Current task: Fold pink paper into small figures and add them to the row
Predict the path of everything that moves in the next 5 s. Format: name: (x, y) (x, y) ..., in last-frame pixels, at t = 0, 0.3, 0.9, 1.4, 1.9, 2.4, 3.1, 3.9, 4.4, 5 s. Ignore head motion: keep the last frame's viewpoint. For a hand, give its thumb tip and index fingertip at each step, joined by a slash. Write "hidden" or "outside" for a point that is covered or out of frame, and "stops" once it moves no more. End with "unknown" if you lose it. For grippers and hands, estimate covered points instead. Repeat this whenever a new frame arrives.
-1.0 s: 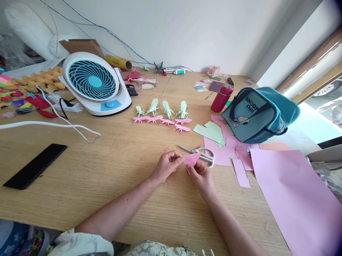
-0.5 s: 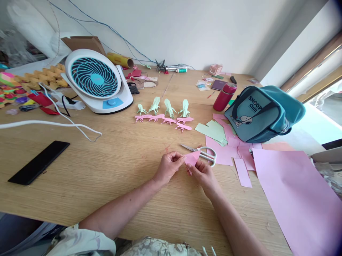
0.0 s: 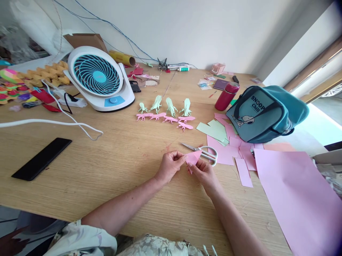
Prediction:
right hand: (188, 162)/(188, 168) (189, 162)/(189, 165) (190, 163)/(191, 168) (189, 163)/(192, 169) (189, 163)/(195, 170) (189, 165)/(195, 171) (191, 163)/(194, 168) (192, 162)/(191, 167) stops

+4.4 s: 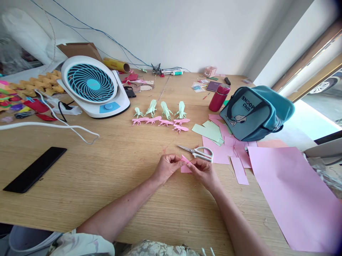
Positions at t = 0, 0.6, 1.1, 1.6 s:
left hand: (187, 162)/(182, 167) (187, 162)/(184, 165) (188, 163)/(185, 154) (187, 161)/(183, 154)

